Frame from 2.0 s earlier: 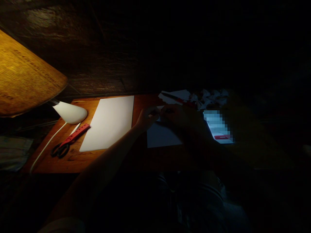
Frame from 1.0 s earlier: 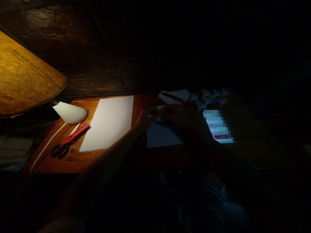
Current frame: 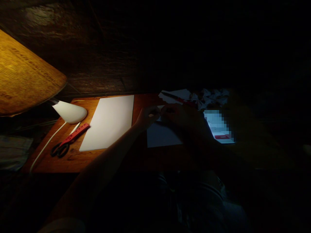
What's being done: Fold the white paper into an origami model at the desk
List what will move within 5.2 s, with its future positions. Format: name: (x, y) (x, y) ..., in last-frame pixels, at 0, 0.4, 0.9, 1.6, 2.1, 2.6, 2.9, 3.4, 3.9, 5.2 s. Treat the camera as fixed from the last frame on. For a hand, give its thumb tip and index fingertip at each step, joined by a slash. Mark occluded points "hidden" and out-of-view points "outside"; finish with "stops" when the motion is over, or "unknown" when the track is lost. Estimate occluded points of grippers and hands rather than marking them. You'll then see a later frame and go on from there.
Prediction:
left hand: (159, 115)/(157, 116) (159, 113)/(157, 115) (159, 113)/(157, 115) (159, 114)/(157, 116) (159, 114)/(157, 116) (158, 115)/(157, 116) (157, 110)/(156, 112) (158, 110)/(156, 111) (154, 110)/(153, 111) (153, 109)/(152, 109)

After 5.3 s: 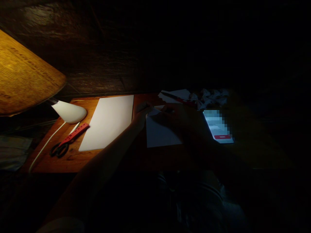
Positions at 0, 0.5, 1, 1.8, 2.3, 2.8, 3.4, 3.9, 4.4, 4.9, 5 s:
small folded white origami paper: (155, 112) (157, 108) (159, 111) (159, 112) (158, 108) (159, 107) (160, 107) (159, 106) (160, 106) (159, 108) (158, 109)
left hand: (152, 109)/(151, 109) (154, 106)/(153, 107) (159, 112)/(158, 113) (163, 115)/(156, 119) (159, 109)/(153, 114) (154, 107)/(149, 112) (160, 111)/(161, 103) (159, 109)/(158, 108) (159, 109)/(156, 106) (163, 112)/(158, 109) (162, 111)/(159, 110)
right hand: (160, 113)/(162, 116) (162, 109)/(165, 111) (159, 112)/(161, 114) (162, 110)/(163, 113) (161, 110)/(164, 113) (162, 108)/(165, 113) (164, 109)/(166, 115) (160, 110)/(160, 110) (161, 110)/(160, 105) (160, 109)/(164, 108) (159, 110)/(162, 108)

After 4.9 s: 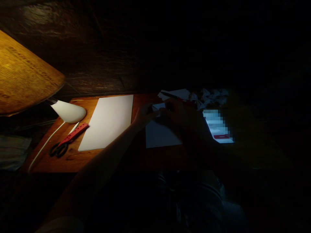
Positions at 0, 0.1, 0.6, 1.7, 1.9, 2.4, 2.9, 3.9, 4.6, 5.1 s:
small folded white origami paper: (158, 108) (158, 109) (157, 108) (160, 110) (160, 111) (160, 113) (158, 113) (159, 112) (160, 118) (160, 121)
left hand: (162, 112)/(158, 108) (162, 111)/(159, 109) (160, 109)/(156, 111) (159, 112)/(156, 111) (157, 113)/(155, 111) (157, 115)/(158, 113) (154, 110)/(152, 112) (158, 111)/(159, 108) (159, 118)/(161, 117) (160, 118)/(161, 120)
right hand: (159, 109)/(163, 108) (159, 110)/(162, 108) (160, 110)/(161, 110) (161, 113)/(160, 112) (161, 112)/(161, 112) (159, 114)/(160, 115) (159, 114)/(159, 114) (163, 114)/(163, 109) (167, 119)/(165, 117) unknown

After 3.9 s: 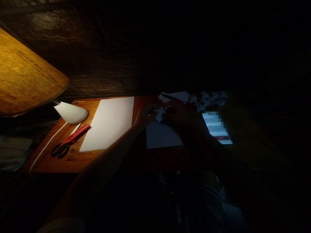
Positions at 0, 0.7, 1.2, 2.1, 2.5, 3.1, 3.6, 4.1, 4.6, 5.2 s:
small folded white origami paper: (159, 114) (160, 119) (161, 122) (162, 123) stops
left hand: (158, 113)/(159, 110) (159, 119)/(162, 119) (161, 120)/(161, 121) (163, 123)/(163, 125) (161, 123)/(163, 124) (161, 124)/(161, 121) (160, 123)/(162, 124) stops
right hand: (163, 116)/(164, 111) (167, 121)/(166, 119) unknown

